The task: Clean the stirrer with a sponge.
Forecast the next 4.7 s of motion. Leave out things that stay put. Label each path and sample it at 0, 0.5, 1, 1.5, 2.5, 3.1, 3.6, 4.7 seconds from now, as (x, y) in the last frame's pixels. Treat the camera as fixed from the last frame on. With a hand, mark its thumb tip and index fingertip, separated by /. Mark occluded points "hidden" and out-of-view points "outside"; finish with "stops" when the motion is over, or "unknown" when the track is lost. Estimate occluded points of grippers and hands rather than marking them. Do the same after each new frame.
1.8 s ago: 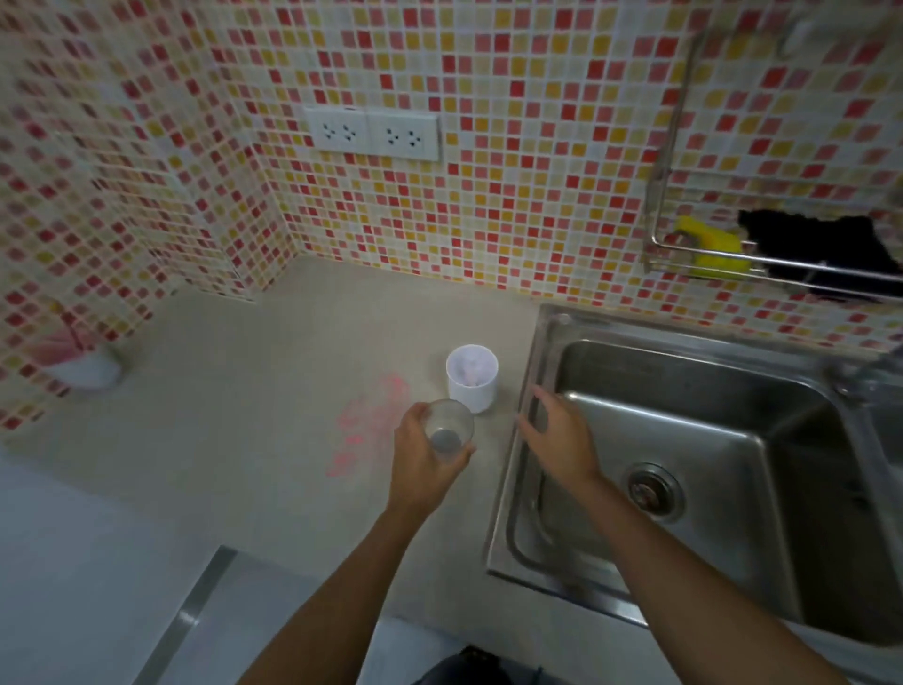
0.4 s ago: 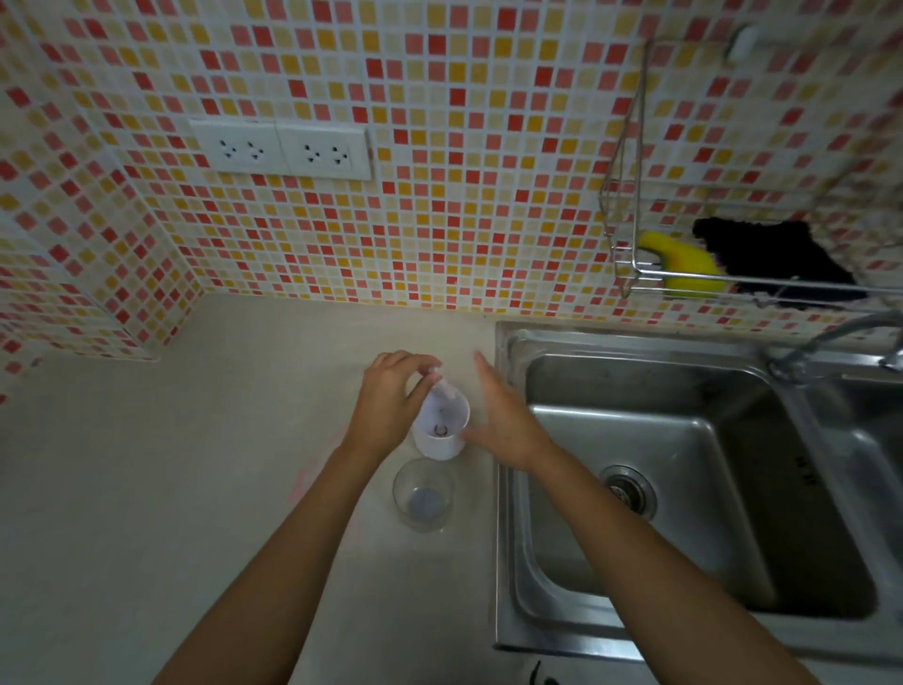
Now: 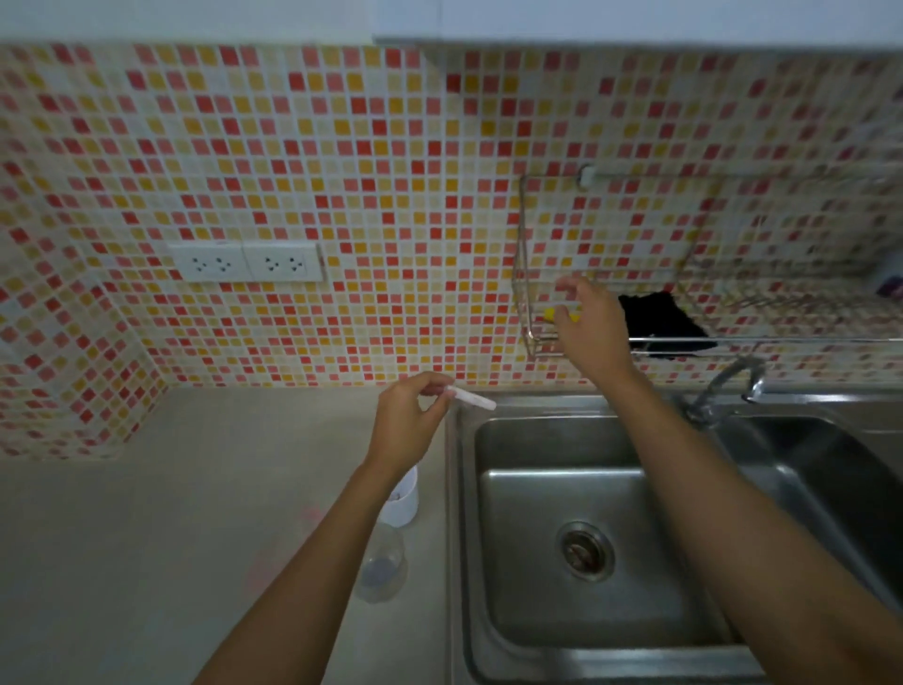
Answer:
white stirrer stick: (470, 397) (546, 389) (600, 392) (609, 396) (627, 405) (639, 414) hidden (690, 424)
yellow and green sponge: (562, 315) (556, 295) (595, 380) (608, 395) (633, 394) (619, 401) (610, 396) (685, 425)
left hand: (450, 391)/(451, 380) (524, 395)/(520, 392) (594, 391)/(591, 390) (614, 399)/(609, 396) (608, 405)/(603, 403) (625, 422)/(623, 414) (624, 407)/(631, 405) (674, 420)/(678, 428)
right hand: (558, 306)/(558, 284) (565, 304)/(564, 291) (622, 399)/(613, 372) (636, 425)/(627, 385) (662, 419)/(652, 382) (653, 421)/(641, 397) (641, 432)/(632, 392) (708, 446)/(705, 408)

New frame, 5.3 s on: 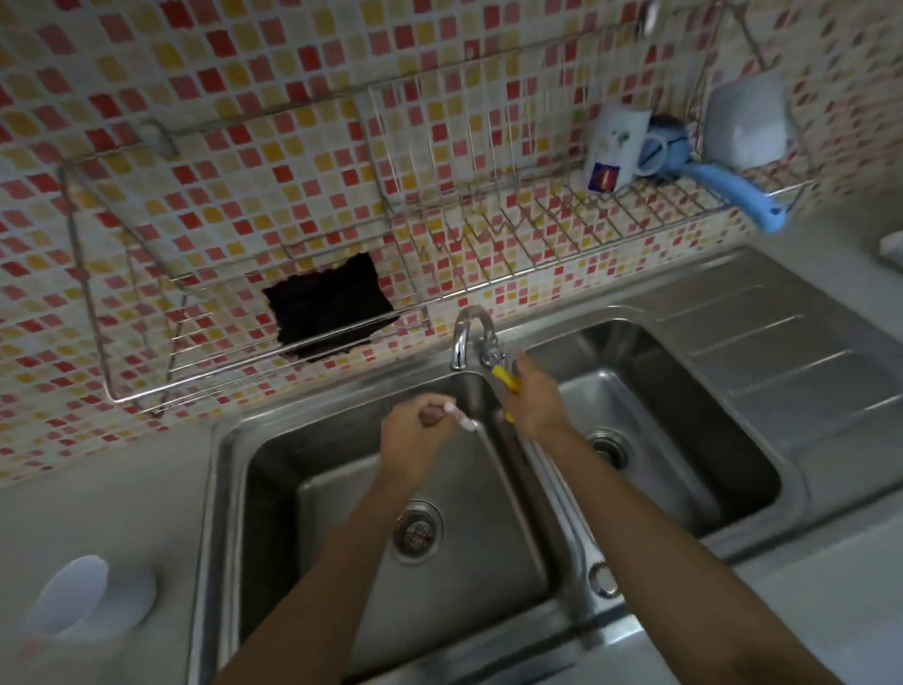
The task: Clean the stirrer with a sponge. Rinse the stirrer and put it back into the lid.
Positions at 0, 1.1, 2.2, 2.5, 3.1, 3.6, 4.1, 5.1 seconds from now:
white cup-shaped lid: (90, 600) (90, 600) (90, 600) (90, 600) (90, 600) (90, 600) (90, 600) (70, 608)
white stirrer stick: (460, 417) (463, 402) (380, 466) (375, 468) (308, 490) (175, 485) (29, 532) (56, 596)
yellow and green sponge: (505, 384) (484, 445) (502, 389) (474, 395) (392, 412) (229, 312) (186, 345) (222, 342)
left hand: (454, 413)/(454, 404) (454, 395)/(456, 381) (365, 464)/(362, 452) (366, 475)/(362, 464) (299, 489)/(300, 480) (152, 481)/(156, 470) (8, 532)/(11, 519) (38, 595)/(55, 575)
right hand: (506, 391)/(510, 353) (477, 419)/(473, 414) (489, 351)/(483, 363) (487, 404)/(484, 435) (378, 405)/(358, 425) (156, 300)/(190, 277) (128, 364)/(127, 345) (19, 661)/(80, 576)

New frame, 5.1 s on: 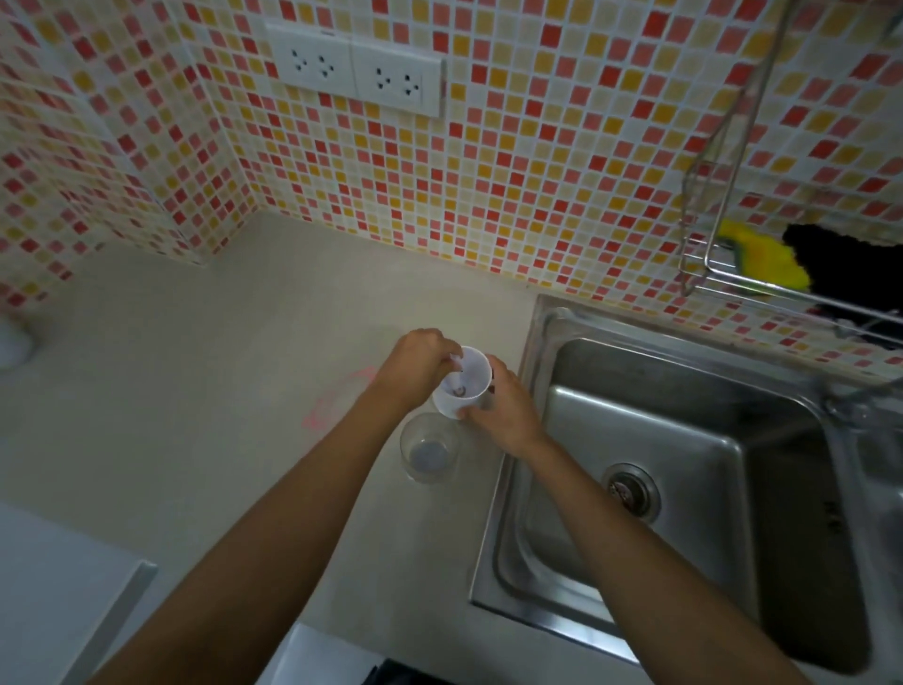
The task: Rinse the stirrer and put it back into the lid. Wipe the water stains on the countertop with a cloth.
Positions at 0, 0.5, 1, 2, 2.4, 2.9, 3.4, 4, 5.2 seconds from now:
white cup-shaped lid: (463, 383) (468, 379) (490, 425) (430, 438) (428, 437) (439, 442) stops
black cloth: (852, 278) (852, 278) (852, 278) (852, 278) (852, 278) (852, 278) (852, 278) (834, 279) (887, 235)
left hand: (455, 360)/(458, 350) (404, 392)/(423, 347) (444, 484)/(415, 419) (458, 474)/(429, 415) (455, 478)/(426, 414) (386, 433)/(369, 380) (639, 397)/(604, 324) (888, 295)/(847, 216) (820, 358)/(789, 269)
right hand: (447, 403)/(470, 363) (450, 410)/(480, 352) (494, 466)/(484, 384) (444, 407)/(435, 398) (443, 408)/(436, 399) (493, 432)/(505, 397) (708, 456)/(763, 398) (874, 253)/outside outside

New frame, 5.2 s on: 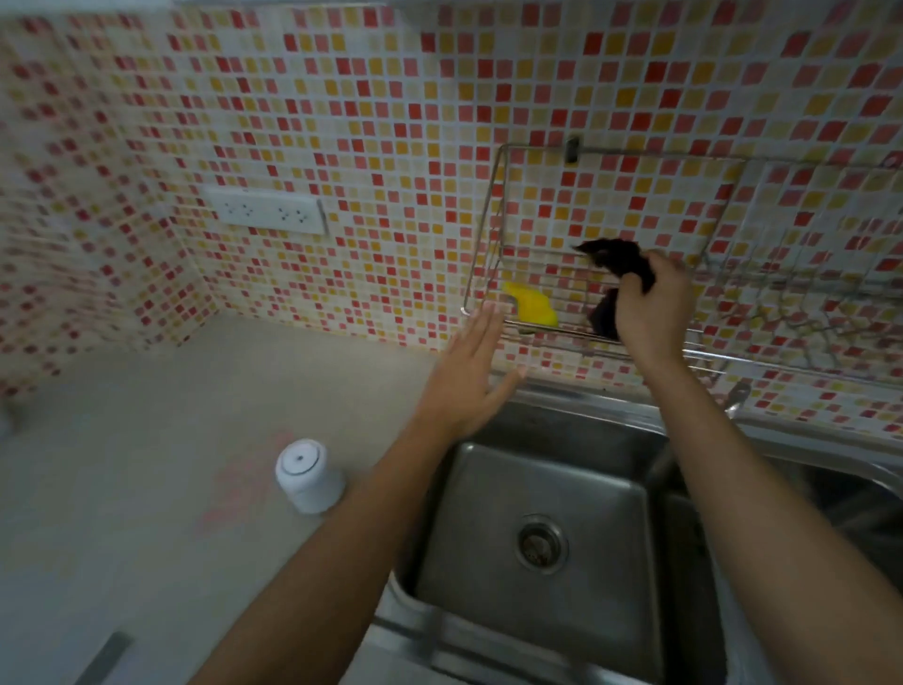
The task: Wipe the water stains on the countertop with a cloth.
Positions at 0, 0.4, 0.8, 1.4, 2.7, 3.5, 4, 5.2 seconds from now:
white cup-shaped lid: (309, 476) (309, 476) (308, 473) (197, 404) (149, 380) (149, 367) (149, 379) (170, 375)
black cloth: (618, 282) (437, 432) (399, 482) (287, 555) (218, 546) (317, 494) (260, 404) (232, 590)
left hand: (523, 364)/(499, 306) (333, 455)/(294, 399) (320, 508)/(306, 452) (222, 428)/(185, 392) (173, 395)/(137, 373) (176, 385)/(135, 362) (177, 399)/(137, 369) (193, 394)/(159, 370)
right hand: (635, 273)/(627, 261) (429, 421)/(418, 406) (367, 465)/(378, 461) (219, 554)/(246, 509) (154, 527)/(184, 496) (266, 469)/(283, 455) (207, 406)/(236, 380) (170, 584)/(197, 535)

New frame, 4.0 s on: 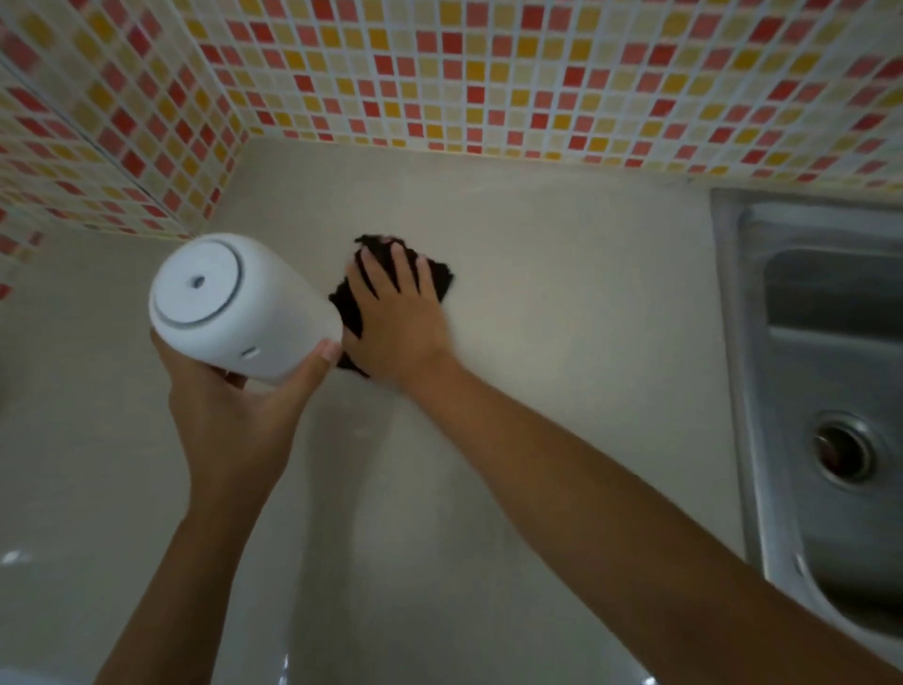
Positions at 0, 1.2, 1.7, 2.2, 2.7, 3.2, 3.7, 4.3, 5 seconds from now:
white cup-shaped lid: (243, 308) (309, 301) (344, 302) (377, 306) (410, 249) (489, 300) (551, 347) stops
black cloth: (387, 301) (508, 625) (542, 474) (631, 288) (566, 514) (637, 294) (667, 519) (677, 536) (865, 523)
left hand: (326, 345)/(201, 284) (395, 342)/(268, 286) (428, 351)/(297, 285) (449, 347)/(337, 280) (478, 292)/(370, 229) (544, 347)/(455, 268) (596, 399)/(534, 307) (668, 485)/(624, 446) (851, 474)/(791, 474)
right hand: (334, 327)/(358, 269) (459, 675)/(455, 577) (483, 492)/(504, 427) (572, 282)/(607, 250) (511, 553)/(512, 466) (577, 301)/(606, 257) (597, 530)/(621, 453) (713, 522)/(741, 491) outside

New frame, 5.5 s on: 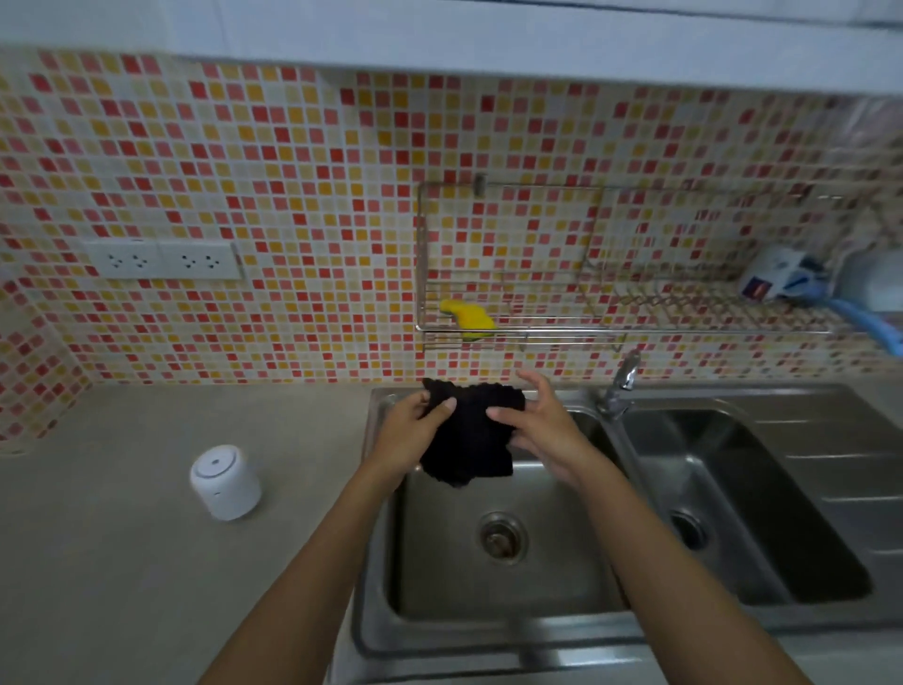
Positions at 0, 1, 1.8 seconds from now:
black cloth: (470, 429) (544, 302) (529, 313)
left hand: (456, 399)/(457, 395) (515, 286)/(505, 278) (489, 310)/(478, 295)
right hand: (490, 410)/(513, 371) (573, 281)/(568, 265) (539, 310)/(541, 306)

